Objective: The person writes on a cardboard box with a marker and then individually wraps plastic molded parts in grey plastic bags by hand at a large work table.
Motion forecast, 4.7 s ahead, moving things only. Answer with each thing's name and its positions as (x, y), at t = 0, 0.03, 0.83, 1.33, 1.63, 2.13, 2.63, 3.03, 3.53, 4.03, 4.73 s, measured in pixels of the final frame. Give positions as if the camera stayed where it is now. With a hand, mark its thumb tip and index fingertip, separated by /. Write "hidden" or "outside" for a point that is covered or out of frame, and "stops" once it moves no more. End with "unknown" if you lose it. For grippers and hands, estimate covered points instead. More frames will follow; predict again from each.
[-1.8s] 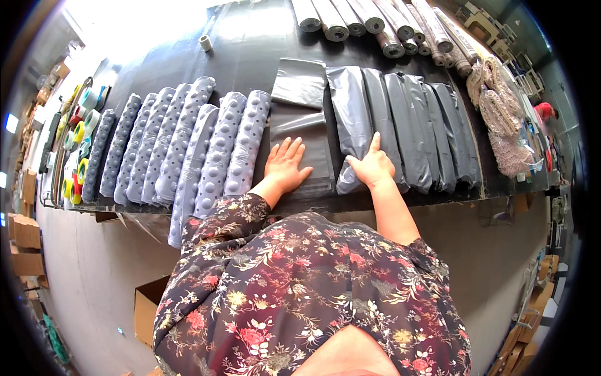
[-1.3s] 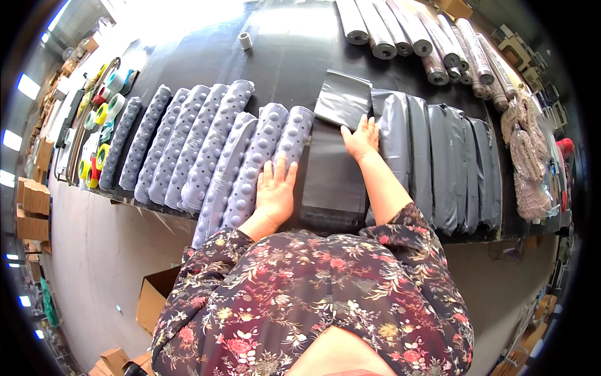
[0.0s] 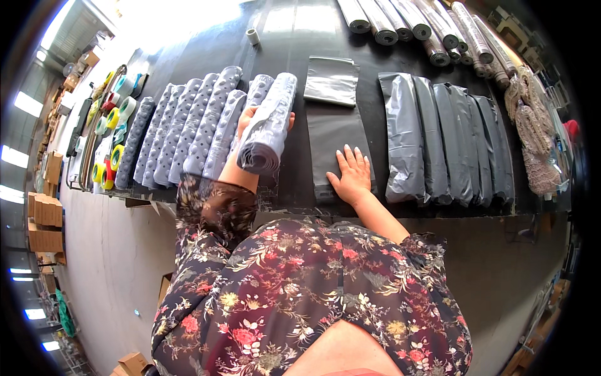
rolled lavender bumpy mat: (269, 122) (271, 122) (296, 144) (293, 130) (311, 132) (314, 128) (293, 115) (304, 146) stops
red tape dispenser with clear tape: hidden hidden hidden (113, 102) (113, 102) (113, 102) (113, 102) (113, 102) (119, 98) (94, 88) (234, 227)
left hand: (270, 109)/(282, 109) (271, 109)/(283, 110) (296, 136)/(301, 130) (153, 292)/(161, 290) (77, 247)/(70, 225) (58, 231)/(52, 220) (104, 159)/(108, 150) (108, 114)/(109, 112) (123, 96)/(124, 98) (98, 93)/(96, 90) (207, 229)/(207, 232)
right hand: (330, 174)/(340, 151) (331, 174)/(341, 151) (317, 178)/(324, 150) (318, 202)/(331, 168) (319, 182)/(343, 155) (326, 180)/(344, 153) (287, 144)/(311, 128) (267, 179)/(292, 173) (270, 199)/(292, 195) (232, 168)/(259, 170) (225, 228)/(216, 196)

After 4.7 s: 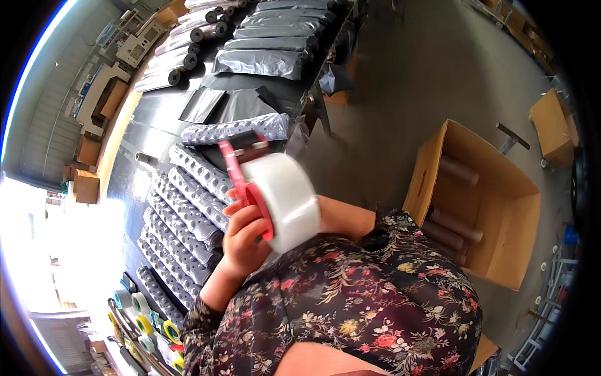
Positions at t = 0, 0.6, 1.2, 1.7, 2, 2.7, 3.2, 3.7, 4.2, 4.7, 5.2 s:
rolled lavender bumpy mat: (235, 130) (235, 130) (235, 130) (235, 130) (246, 125) (236, 132) (253, 135) (254, 135) (252, 136) (252, 135) (237, 137)
red tape dispenser with clear tape: (272, 193) (321, 159) (331, 153) (320, 150) (305, 155) (320, 165) (319, 183) (313, 176) (313, 196) (337, 187) (352, 131)
left hand: (266, 232)/(264, 224) (291, 147)/(290, 151) (306, 145)/(314, 154) (278, 123)/(273, 131) (263, 123)/(252, 112) (290, 151)/(299, 131) (280, 155)/(293, 134) (302, 150)/(284, 127) (294, 144)/(287, 129) (293, 144)/(296, 133) (299, 144)/(302, 131)
right hand: (265, 195)/(234, 198) (325, 163)/(328, 150) (334, 163)/(337, 137) (327, 161)/(319, 140) (311, 162)/(306, 144) (327, 168)/(320, 149) (325, 195)/(322, 166) (316, 183)/(310, 160) (321, 195)/(312, 194) (337, 182)/(329, 178) (368, 121)/(352, 129)

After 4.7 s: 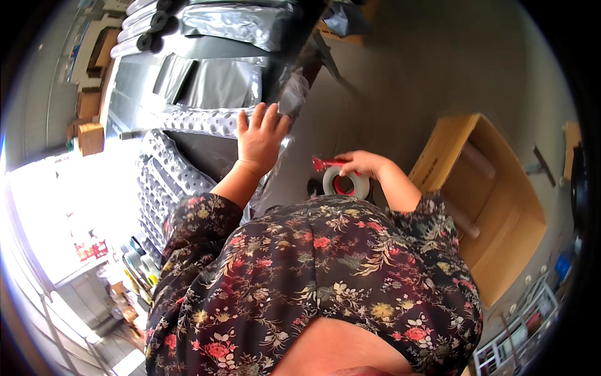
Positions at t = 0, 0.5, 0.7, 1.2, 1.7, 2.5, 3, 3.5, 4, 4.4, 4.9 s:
rolled lavender bumpy mat: (224, 122) (214, 115) (203, 120) (193, 116) (202, 116) (217, 117) (211, 61) (309, 64) (317, 83) (288, 86) (279, 76)
grey plastic mailer bag: (212, 83) (212, 83) (212, 83) (212, 83) (212, 83) (212, 83) (226, 83) (220, 79) (221, 74) (218, 78) (221, 69)
red tape dispenser with clear tape: (342, 179) (358, 137) (246, 133) (131, 112) (155, 95) (127, 119) stops
left hand: (279, 133)/(283, 118) (291, 129)/(295, 110) (273, 132)/(261, 102) (210, 166)/(189, 157) (229, 174)/(210, 163) (204, 171)/(188, 165) (251, 101)/(237, 88) (265, 100)/(264, 94) (243, 78)/(243, 80) (230, 87)/(214, 103) (261, 74)/(281, 75)
right hand: (342, 174)/(336, 161) (394, 113)/(368, 117) (330, 74)/(293, 84) (149, 87)/(147, 88) (160, 81)/(163, 80) (256, 128)/(230, 84) (266, 55)/(255, 64) (387, 107)/(365, 61) (402, 101)/(380, 75) (393, 108)/(359, 87) (332, 99)/(308, 71)

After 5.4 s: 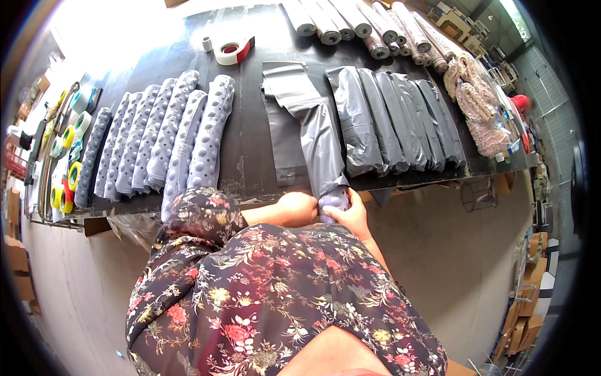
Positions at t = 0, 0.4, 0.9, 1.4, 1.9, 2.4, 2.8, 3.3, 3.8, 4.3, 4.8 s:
rolled lavender bumpy mat: (332, 200) (326, 213) (321, 195) (311, 203) hidden hidden hidden hidden hidden hidden hidden
grey plastic mailer bag: (314, 132) (314, 137) (294, 129) (291, 142) (282, 137) (286, 145) (285, 148) (285, 150) (287, 149) (289, 151) (284, 142)
left hand: (315, 208)/(307, 209) (304, 215)/(298, 214) (305, 204)/(297, 204) (297, 221)/(290, 221) (298, 228)/(289, 228) (284, 194)/(286, 198) (280, 198)/(280, 199) (293, 231)/(293, 224) (293, 231)/(293, 227) (276, 223)/(279, 210) (281, 199)/(294, 185)
right hand: (327, 209)/(342, 187) (327, 236)/(331, 215) (315, 212)/(326, 199) (312, 214)/(329, 187) (315, 180)/(317, 153) (334, 208)/(329, 188) (325, 186)/(325, 190) (326, 200)/(324, 193) (298, 227)/(298, 225) (359, 261)/(359, 256) (324, 188)/(309, 184)

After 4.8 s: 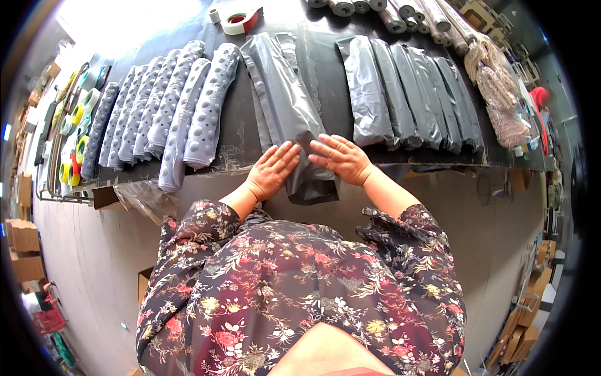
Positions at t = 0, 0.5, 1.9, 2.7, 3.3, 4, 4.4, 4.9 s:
rolled lavender bumpy mat: (209, 104) (209, 104) (209, 104) (219, 93) (290, 101) (304, 155) (308, 165) (310, 158)
grey plastic mailer bag: (288, 111) (280, 91) (314, 75) (338, 91) stops
grey plastic mailer bag: (261, 113) (261, 113) (261, 113) (261, 113) (261, 113) (276, 95) (277, 90) (282, 88)
left hand: (283, 172)/(297, 157) (283, 168)/(289, 154) (283, 150)/(284, 129) (232, 138)/(213, 113) (286, 148)/(280, 122) (281, 136)/(280, 133) (289, 126)/(288, 124) (296, 128)/(293, 127)
right hand: (331, 162)/(314, 155) (325, 150)/(317, 143) (322, 110)/(321, 108) (285, 134)/(295, 112) (293, 122)/(297, 108) (320, 215)/(330, 179) (325, 216)/(324, 192) (329, 194)/(316, 180)

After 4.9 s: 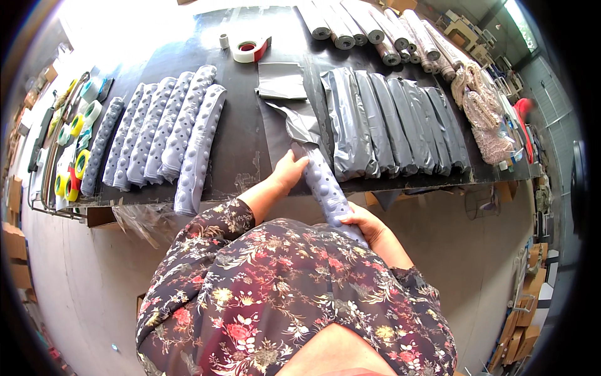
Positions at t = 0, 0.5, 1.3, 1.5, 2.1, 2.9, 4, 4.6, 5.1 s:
rolled lavender bumpy mat: (328, 190) (329, 187) (303, 188) (298, 195) (296, 219) hidden hidden hidden hidden
grey plastic mailer bag: (292, 115) (291, 110) (293, 108) (293, 119) (301, 150) (300, 140) (305, 146) stops
left hand: (306, 155)/(302, 153) (302, 166)/(296, 171) (306, 139)/(311, 151) (300, 155)/(303, 163) (283, 217)/(283, 216) (294, 208)/(287, 209) (288, 224)/(290, 222) (293, 228)/(291, 228) (264, 201)/(272, 180)
right hand: (342, 219)/(327, 206) (338, 216)/(328, 202) (305, 158)/(308, 157) (314, 170)/(308, 176) (308, 225)/(314, 207) (311, 199)/(321, 170) (319, 205)/(312, 197) (295, 224)/(295, 221) (356, 242)/(351, 223)

